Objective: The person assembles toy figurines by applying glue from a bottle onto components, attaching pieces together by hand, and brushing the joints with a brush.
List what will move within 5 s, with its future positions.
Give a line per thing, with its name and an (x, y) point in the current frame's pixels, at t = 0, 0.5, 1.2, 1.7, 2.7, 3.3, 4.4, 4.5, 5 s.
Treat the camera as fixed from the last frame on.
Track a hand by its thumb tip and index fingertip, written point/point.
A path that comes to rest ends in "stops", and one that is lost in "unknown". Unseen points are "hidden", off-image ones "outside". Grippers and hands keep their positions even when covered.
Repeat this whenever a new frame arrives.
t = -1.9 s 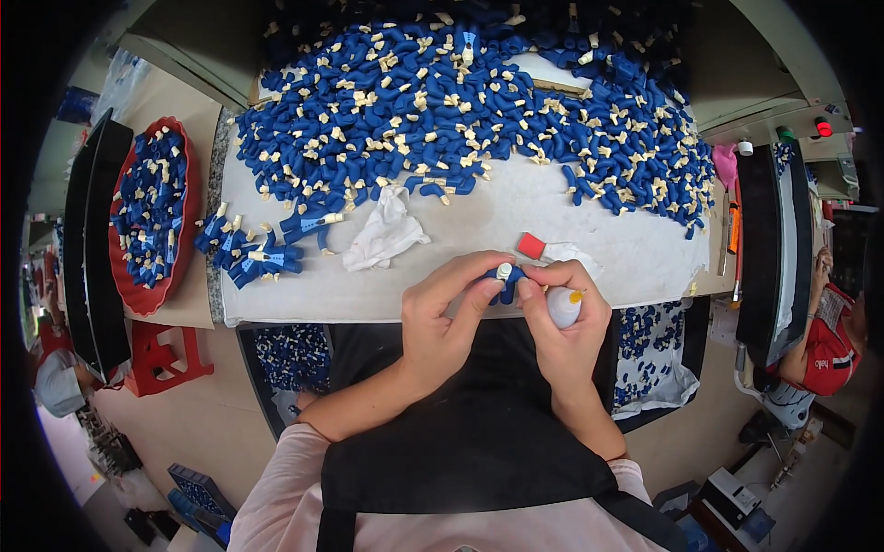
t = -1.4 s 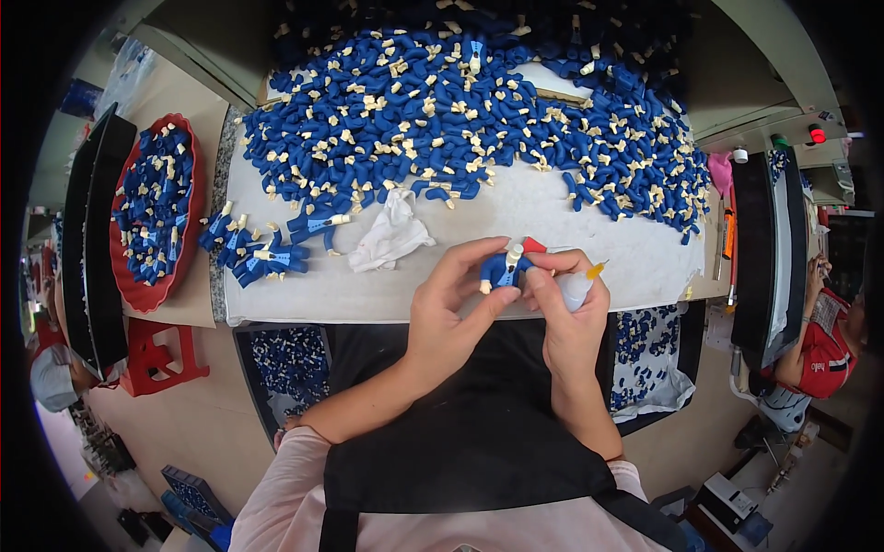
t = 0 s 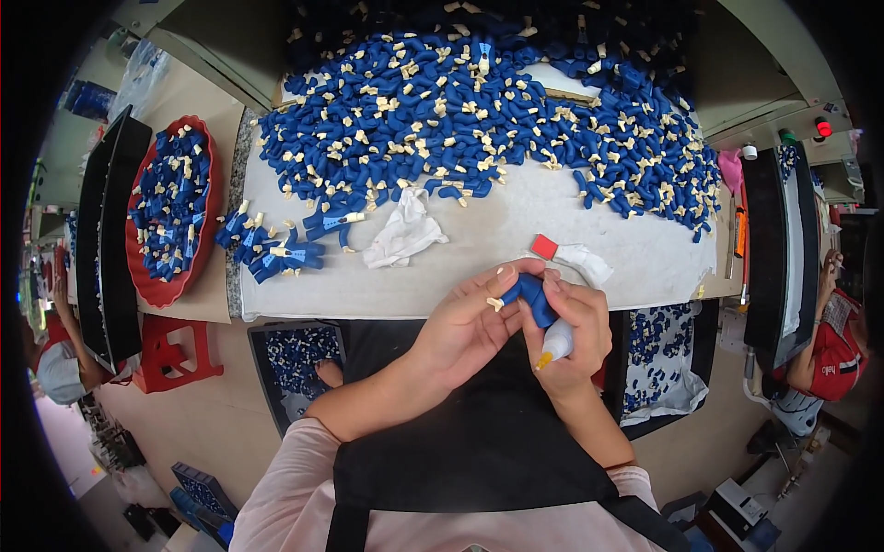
blue toy figurine: (530, 295) (546, 277) (534, 310) (533, 283) (515, 282) (517, 287) (525, 278) (526, 280) (511, 274)
glue bottle with yellow nozzle: (557, 342) (598, 297) (588, 312) (583, 307) (582, 287) (583, 297) (577, 311) (581, 313) (644, 236)
left hand: (505, 268)/(541, 269) (533, 305)/(535, 246) (519, 338)/(528, 287) (511, 296)/(527, 241) (475, 251)/(519, 245) (480, 253)/(524, 254) (483, 261)/(509, 244) (486, 272)/(506, 251) (471, 275)/(490, 253)
right hand: (522, 302)/(549, 288) (546, 287)/(566, 263) (536, 313)/(550, 293) (532, 295)/(551, 278) (538, 277)/(542, 267) (540, 283)/(547, 273) (524, 301)/(546, 271) (530, 309)/(557, 266) (634, 250)/(644, 221)

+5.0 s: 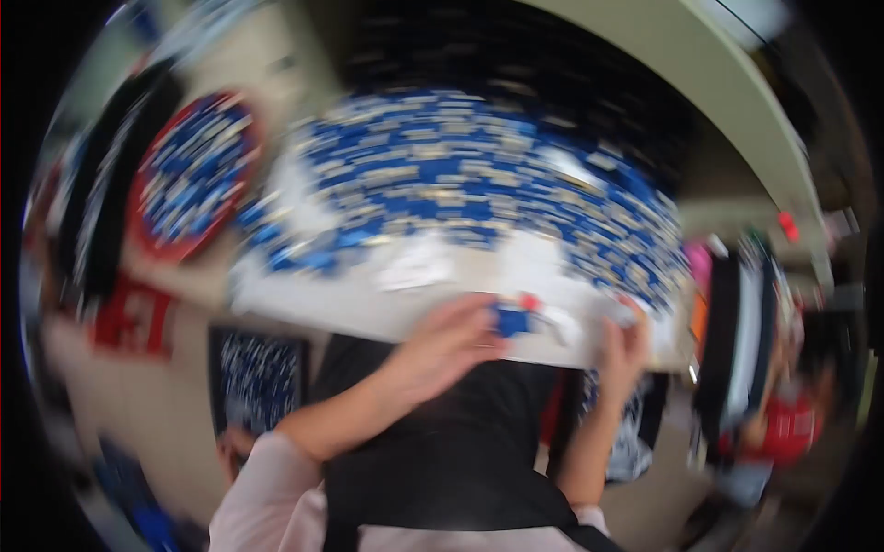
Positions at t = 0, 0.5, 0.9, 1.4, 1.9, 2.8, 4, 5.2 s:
blue toy figurine: (511, 320) (511, 294) (484, 292) (478, 335) (501, 357) (494, 364) (487, 364) (503, 360)
thin metal blade: hidden hidden hidden hidden (541, 370) (525, 362) (531, 364) (522, 358)
left hand: (478, 314)/(495, 299) (497, 286)/(511, 281) (466, 282)/(485, 277) (453, 313)/(475, 306) (479, 337)/(505, 326) (477, 336)/(495, 331) (474, 339)/(498, 332) (488, 353)/(508, 329)
right hand: (609, 323)/(622, 300) (713, 304)/(719, 306) (707, 297)/(711, 303) (726, 365)/(748, 345) (559, 378)/(550, 358) (547, 376)/(535, 346) (557, 382)/(548, 354) (543, 372)/(534, 345)

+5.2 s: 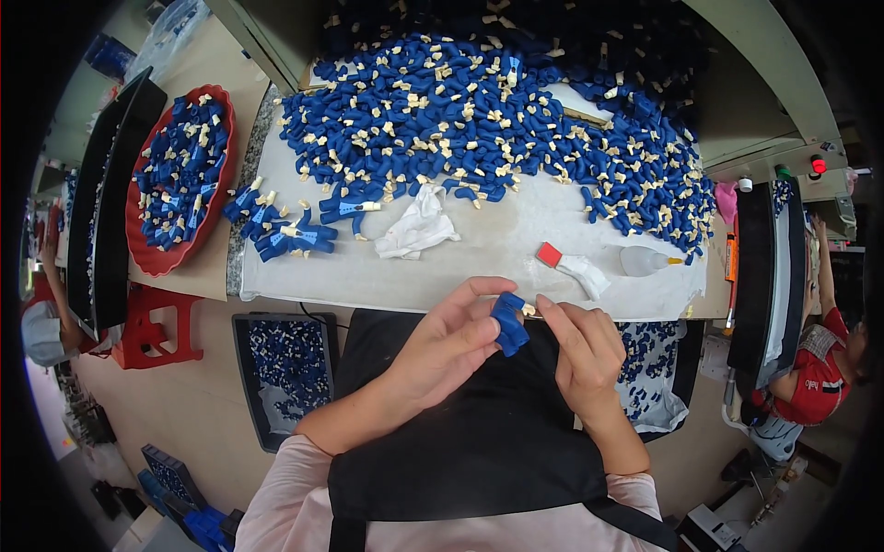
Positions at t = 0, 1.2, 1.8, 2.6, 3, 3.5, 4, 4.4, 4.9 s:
blue toy figurine: (510, 323) (504, 312) (515, 324) (526, 339) (518, 313) (519, 318) (525, 326) stops
thin metal blade: (535, 316) (540, 322) (542, 320) (547, 336) (635, 339) (542, 318) (546, 324) (557, 332) (545, 324)
left hand: (490, 318)/(513, 286) (482, 317)/(514, 278) (491, 308)/(536, 297) (502, 324)/(541, 312) (504, 304)/(534, 283) (501, 303)/(539, 295) (510, 313)/(540, 298) (511, 314)/(538, 288) (515, 320)/(536, 294)
right hand: (560, 329)/(544, 301) (564, 345)/(550, 313) (560, 350)/(543, 318) (560, 353)/(545, 332) (618, 358)/(634, 336) (564, 348)/(552, 317) (563, 347)/(550, 321) (563, 354)/(560, 338) (566, 348)/(550, 323)

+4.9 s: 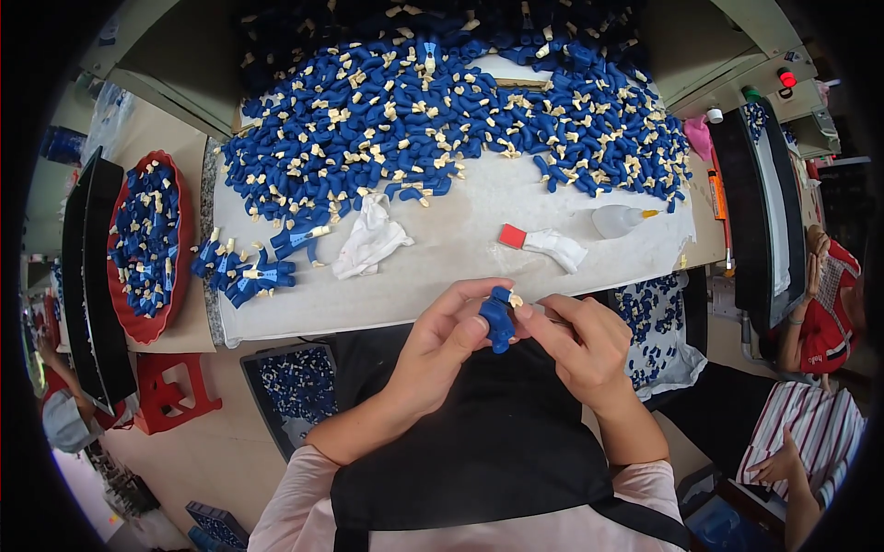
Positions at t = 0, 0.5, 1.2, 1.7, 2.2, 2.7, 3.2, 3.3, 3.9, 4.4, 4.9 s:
blue toy figurine: (497, 319) (502, 315) (507, 317) (492, 288) (514, 273) (495, 273) (524, 310) (518, 317) (488, 283) (501, 304) (534, 314)
thin metal blade: (518, 313) (519, 312) (530, 315) (721, 216) (712, 205) stops
red-handled brush: (727, 229) (727, 229) (727, 229) (727, 229) (734, 186) (782, 201) (729, 415) (702, 428) (794, 398) hidden (732, 428)
left hand: (481, 318)/(503, 284) (498, 333)/(495, 275) (509, 339)/(496, 280) (491, 301)/(481, 248) (512, 282)/(504, 239) (494, 276)/(490, 238) (510, 314)/(537, 281) (496, 313)/(539, 291) (487, 296)/(485, 252) (506, 324)/(492, 265) (532, 339)/(528, 281)
right hand: (551, 331)/(523, 311) (553, 329)/(527, 313) (548, 327)/(536, 315) (723, 248)/(725, 214) (731, 210)/(735, 201) (731, 234)/(741, 227) (650, 380)/(671, 368) (621, 380)/(648, 371) (709, 339)/(716, 337) (760, 308)/(756, 305) (621, 375)/(643, 351)

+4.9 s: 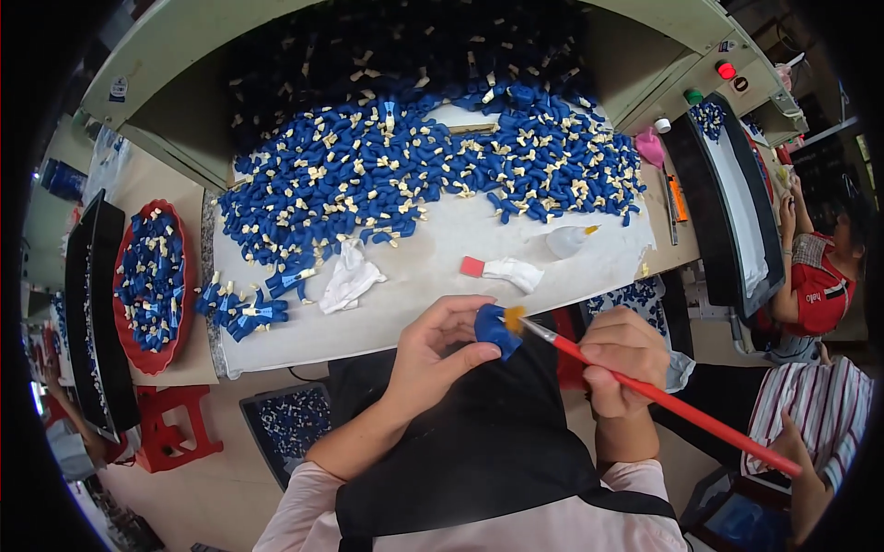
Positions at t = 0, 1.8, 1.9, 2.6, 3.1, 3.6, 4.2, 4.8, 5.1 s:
blue toy figurine: (496, 330) (445, 288) (452, 285) (444, 267) (483, 281) (485, 307) (495, 314) (463, 300) (427, 289)
red-handled brush: (655, 395) (798, 344) (786, 351) (720, 400) (701, 396) (659, 401) (689, 371) (773, 296) (669, 238)
left hand: (495, 352)/(488, 302) (426, 286)/(459, 270) (429, 283)/(461, 267) (422, 277)/(457, 250) (447, 279)/(491, 264) (454, 302)/(509, 297) (481, 319)/(501, 288) (461, 313)/(455, 266) (413, 300)/(423, 254)
right hand: (573, 372)/(590, 348) (758, 360)/(740, 361) (737, 353)/(719, 357) (660, 361)/(655, 365) (673, 402)/(654, 362) (588, 374)/(586, 339) (660, 360)/(639, 335) (719, 308)/(702, 317) (665, 293)/(675, 259)

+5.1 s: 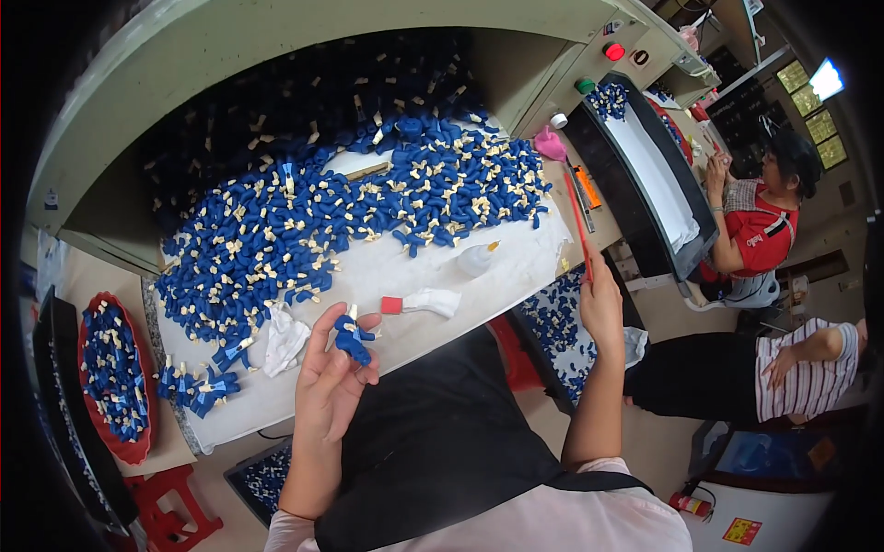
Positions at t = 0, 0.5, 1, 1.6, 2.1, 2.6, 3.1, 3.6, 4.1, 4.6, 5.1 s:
blue toy figurine: (352, 339) (327, 359) (296, 354) (264, 358) (381, 323) (389, 327) (391, 340) (184, 373) hidden hidden hidden
red-handled brush: (580, 229) (572, 179) (573, 186) (575, 208) stops
bunch of assembled blue figurines: (197, 388) (197, 388) (197, 388) (197, 388) (197, 388) (197, 388) (197, 388) (197, 388) (203, 392) (216, 384) (214, 388)
left hand: (340, 353)/(342, 307) (300, 346)/(316, 317) (286, 346)/(287, 318) (244, 353)/(254, 311) (350, 311)/(379, 296) (357, 315)/(386, 295) (353, 329)/(384, 301) (188, 361)/(180, 336) (211, 393)/(176, 357) (244, 401)/(204, 355) (241, 399)/(216, 376)
right hand: (591, 280)/(594, 245) (572, 208)/(572, 183) (588, 209)/(588, 195) (531, 252)/(532, 235) (415, 348)/(416, 323) (414, 349)/(408, 338) (416, 367)/(411, 363) (446, 348)/(439, 346) (444, 351)/(438, 347) (277, 383)/(237, 359) (255, 393)/(220, 372)

